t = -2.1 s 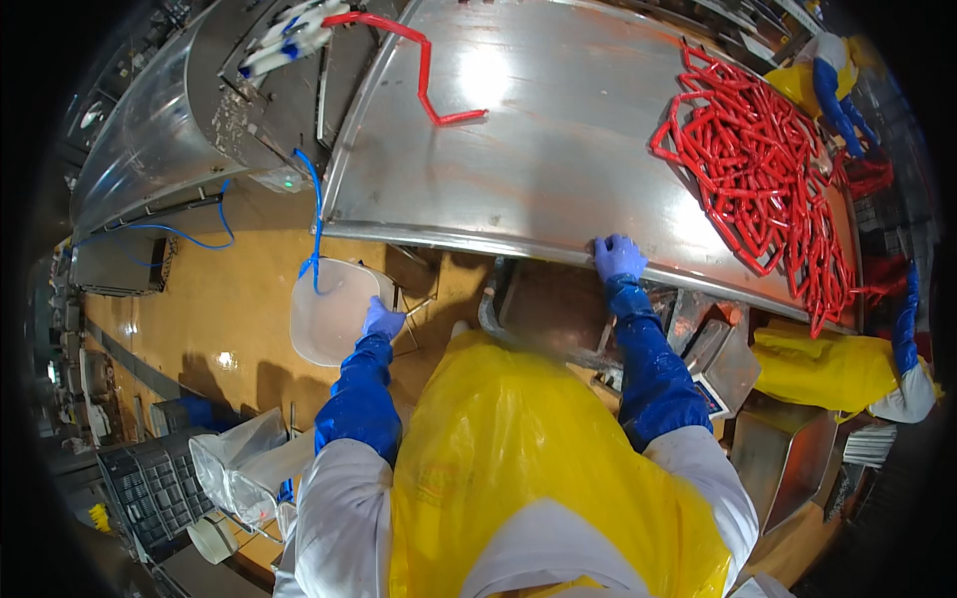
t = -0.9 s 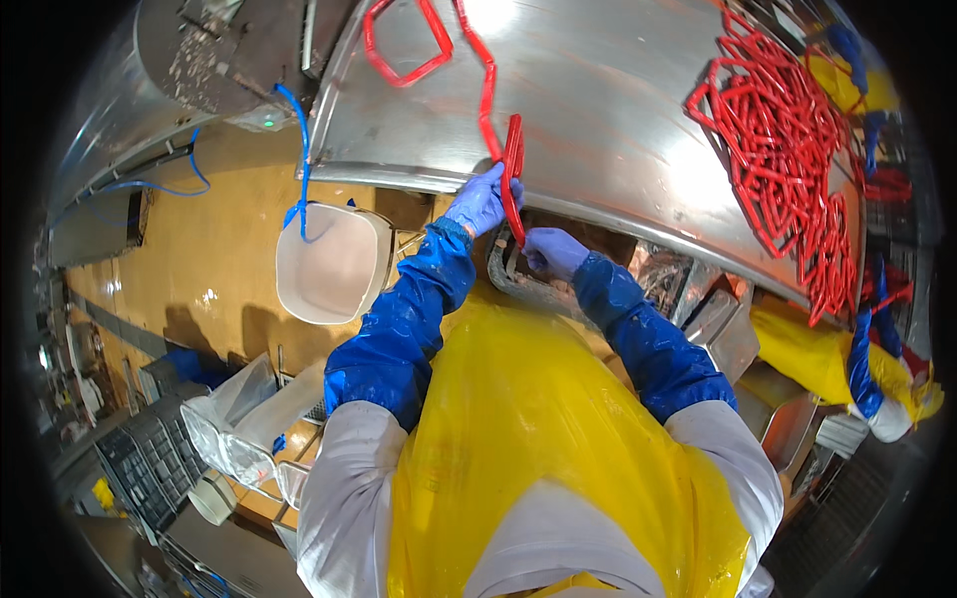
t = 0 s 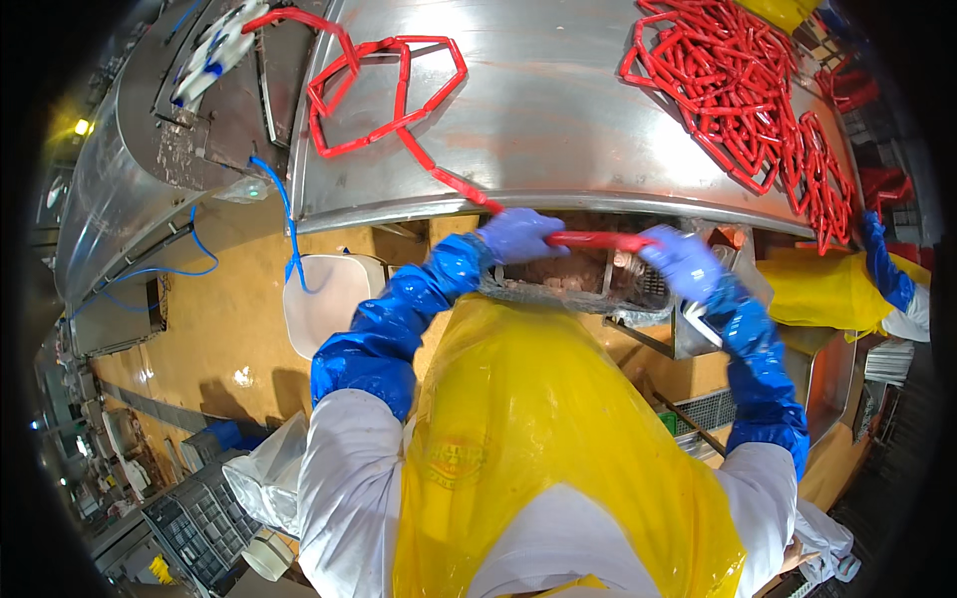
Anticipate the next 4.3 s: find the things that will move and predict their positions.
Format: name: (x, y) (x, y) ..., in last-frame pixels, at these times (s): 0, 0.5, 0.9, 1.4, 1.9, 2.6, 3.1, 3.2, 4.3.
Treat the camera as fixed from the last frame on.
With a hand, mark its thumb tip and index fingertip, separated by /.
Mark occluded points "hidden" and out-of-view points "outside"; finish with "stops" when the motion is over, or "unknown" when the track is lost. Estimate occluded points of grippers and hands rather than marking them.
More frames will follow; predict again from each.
long chain of red sausages: (404, 127) (446, 124) (435, 113) (433, 118) (452, 121) (438, 112) (428, 103) (425, 101) (403, 103)
left hand: (560, 246)/(546, 231) (422, 134)/(416, 134) (477, 170)/(467, 151) (480, 185)/(476, 169) (554, 204)/(551, 194) (547, 206)/(551, 207) (544, 193)/(536, 205) (543, 194)/(535, 205) (556, 191)/(552, 192)
right hand: (648, 247)/(648, 238) (842, 142)/(836, 146) (680, 136)/(657, 143) (630, 220)/(613, 222) (581, 204)/(560, 210) (559, 198)/(560, 212) (540, 204)/(542, 203) (540, 202)/(538, 207) (554, 190)/(551, 190)

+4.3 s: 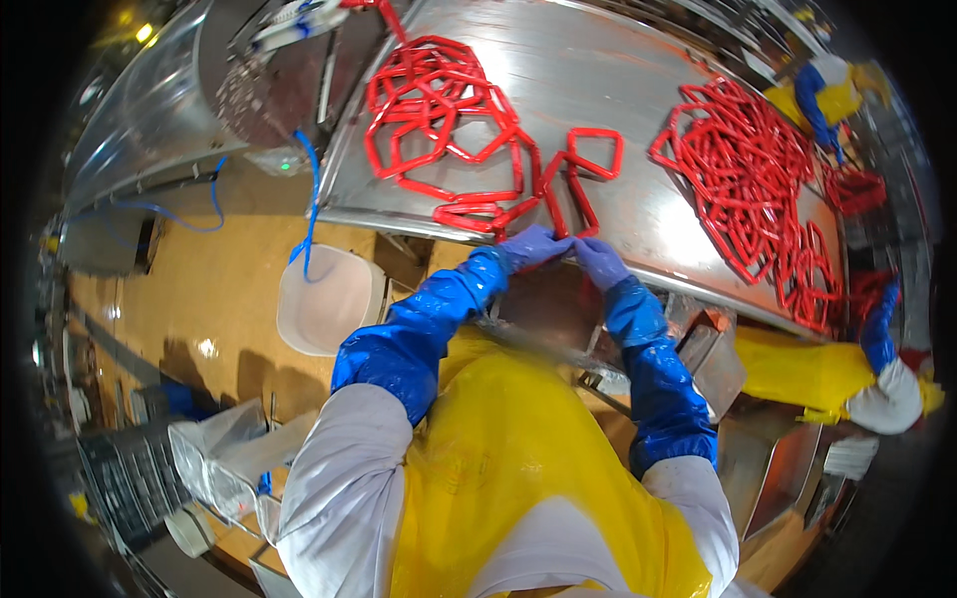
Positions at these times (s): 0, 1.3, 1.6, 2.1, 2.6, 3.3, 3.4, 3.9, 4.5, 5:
long chain of red sausages: (456, 127) (475, 128) (468, 124) (446, 128) (435, 110) (448, 137) stops
left hand: (574, 247)/(569, 247) (543, 239)/(546, 242) (559, 276)/(565, 270) (550, 253)/(550, 235) (487, 196)/(475, 167) (303, 174)/(298, 166) (300, 167)/(297, 164) (326, 163)/(325, 161) (335, 283)/(341, 292) (453, 439)/(481, 408)
right hand: (572, 245)/(569, 245) (556, 237)/(559, 239) (563, 258)/(568, 272) (602, 228)/(600, 230) (558, 92)/(557, 97) (561, 379)/(569, 379) (560, 377)/(568, 378) (560, 355)/(566, 355) (550, 340)/(555, 341) (541, 441)/(521, 392)

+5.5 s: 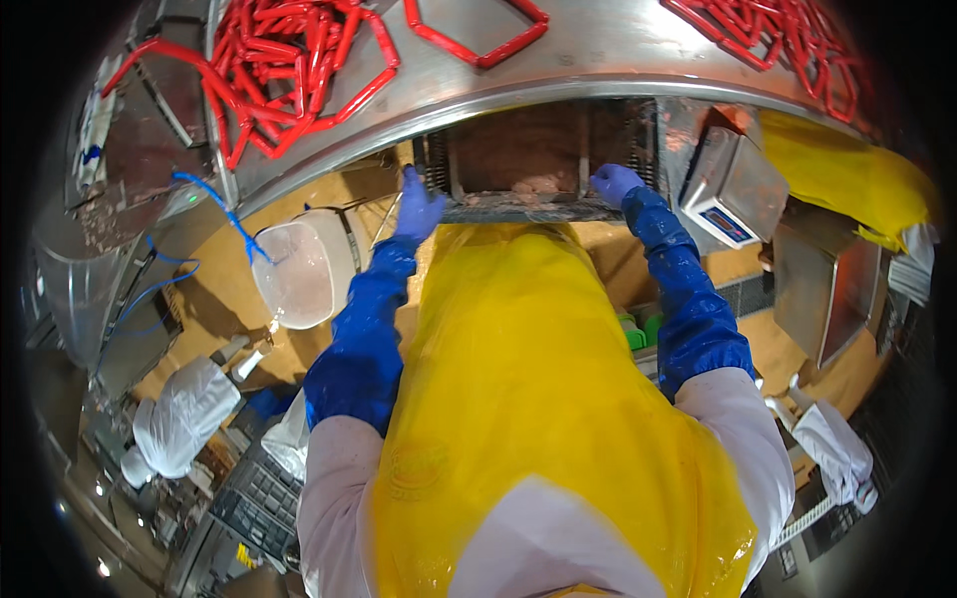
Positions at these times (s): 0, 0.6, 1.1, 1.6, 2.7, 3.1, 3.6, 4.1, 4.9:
left hand: (439, 194)/(413, 168) (313, 252)/(311, 251) (411, 365)/(424, 319) (317, 253)/(328, 254) (347, 252)/(345, 253) stops
right hand: (590, 180)/(597, 179) (540, 172)/(538, 175) (549, 321)/(529, 281) (482, 150)/(485, 159) (539, 71)/(561, 41) (538, 70)/(560, 40) unknown

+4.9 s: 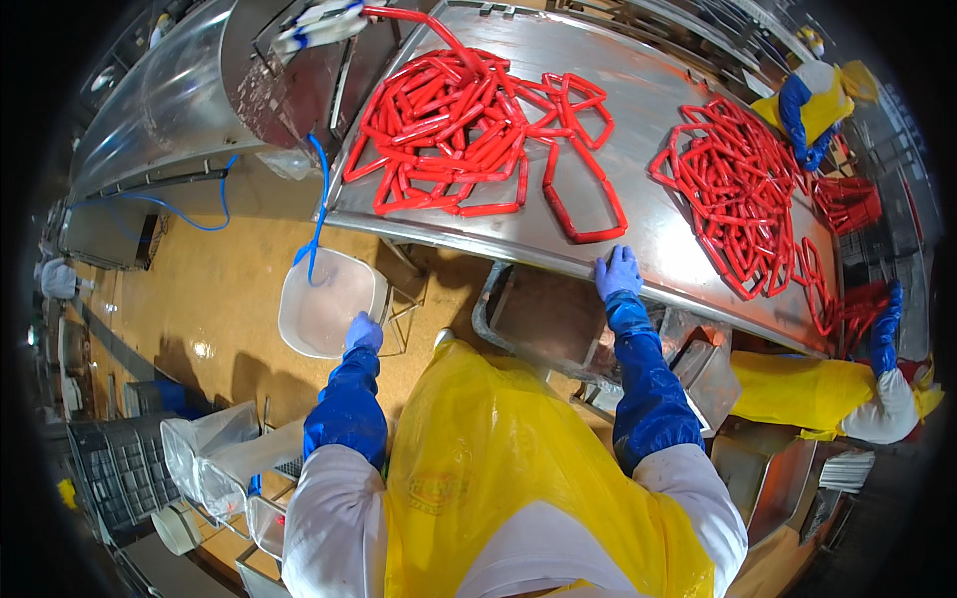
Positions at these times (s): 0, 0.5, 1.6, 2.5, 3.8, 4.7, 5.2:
long chain of red sausages: (449, 127) (449, 127) (449, 127) (449, 127) (459, 121) (491, 152) (481, 143)
left hand: (371, 323)/(366, 321) (368, 324)/(362, 321) (374, 326)/(361, 320) (437, 297)/(439, 293) (521, 163)/(518, 156) (561, 258)/(552, 261) (557, 308)/(551, 291)
right hand: (599, 261)/(621, 246) (598, 261)/(619, 245) (500, 255)/(505, 235) (551, 261)/(550, 257) (516, 250)/(522, 231) (571, 287)/(570, 281) (562, 261)/(557, 275)

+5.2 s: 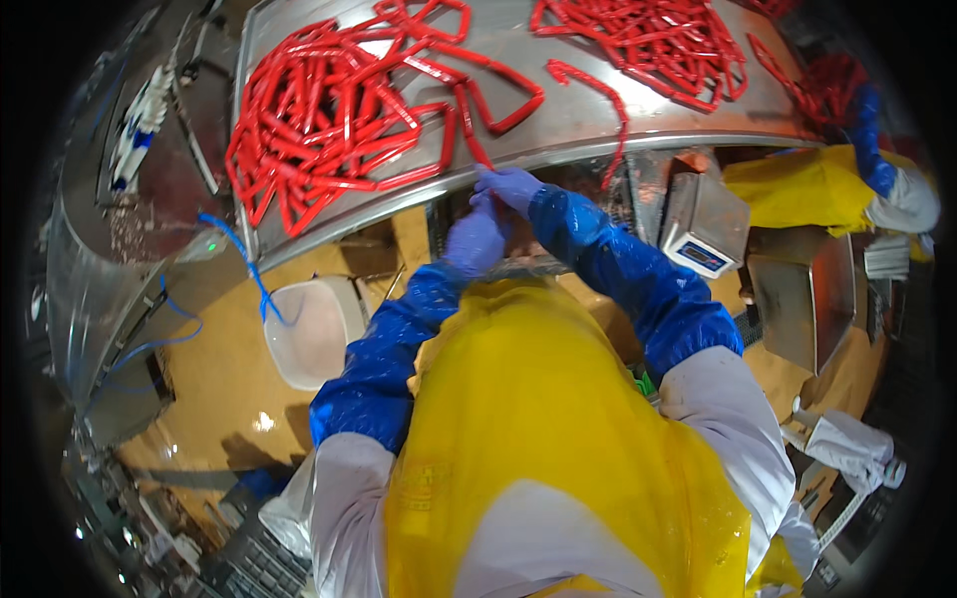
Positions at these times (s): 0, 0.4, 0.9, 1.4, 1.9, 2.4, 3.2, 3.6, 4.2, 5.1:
long chain of red sausages: (332, 117) (323, 123) (302, 141) (304, 137) (314, 131) (318, 121) (316, 118) (317, 118) (317, 120) (311, 126)
left hand: (500, 218)/(487, 204) (499, 232)/(507, 207) (396, 264)/(406, 289) (194, 461)/(206, 474) (278, 251)/(279, 258) (407, 111)/(414, 106) (346, 102)/(362, 88) (397, 134)/(405, 139) (426, 141)/(416, 140) (436, 165)/(426, 150)
right hand: (479, 170)/(486, 184) (509, 223)/(505, 218) (503, 189)/(491, 227) (412, 146)/(404, 165) (579, 133)/(557, 138) (710, 111)/(675, 92) (463, 121)/(464, 83) (399, 121)/(394, 121) (434, 147)/(441, 152) (433, 175)/(435, 170)

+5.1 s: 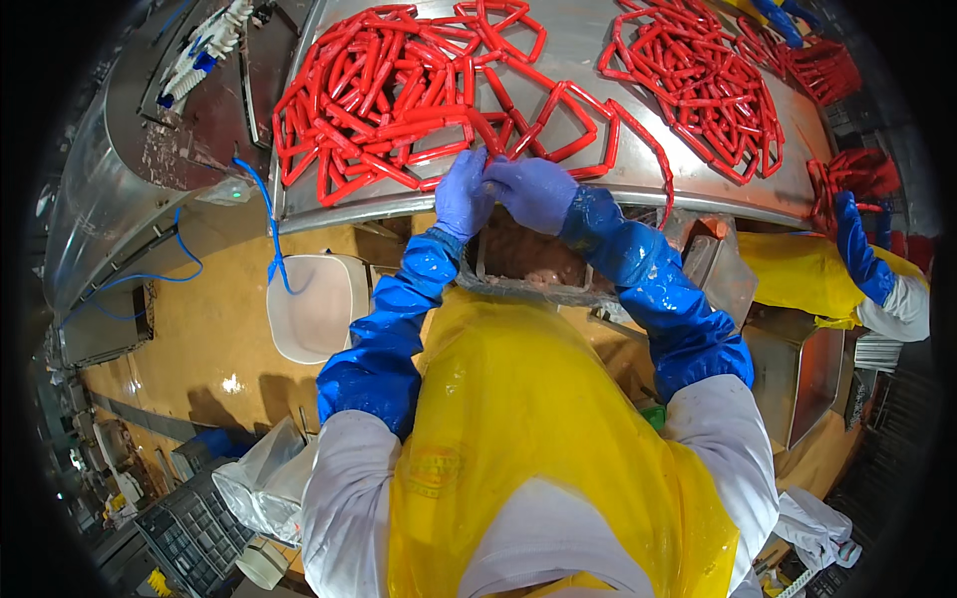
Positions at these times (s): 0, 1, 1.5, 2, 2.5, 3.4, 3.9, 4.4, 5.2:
long chain of red sausages: (389, 97) (387, 94) (390, 94) (389, 92) (390, 89) (398, 100) (396, 98) (422, 86) (422, 86)
short string of red sausage links: hidden hidden hidden hidden hidden hidden hidden (554, 130) (599, 252)
left hand: (494, 174)/(488, 157) (495, 150)/(499, 146) (498, 144)/(497, 142) (507, 154)/(496, 139) (498, 172)/(503, 160) (542, 210)/(548, 196) (505, 244)/(504, 236) (503, 56)/(510, 29) (568, 230)/(573, 248)
right hand: (494, 182)/(494, 179) (493, 170)/(502, 166) (508, 162)/(516, 163) (506, 133)/(512, 141) (504, 165)/(503, 170) (599, 159)/(607, 140) (529, 265)/(526, 256) (533, 47)/(519, 53) (613, 276)/(613, 256)

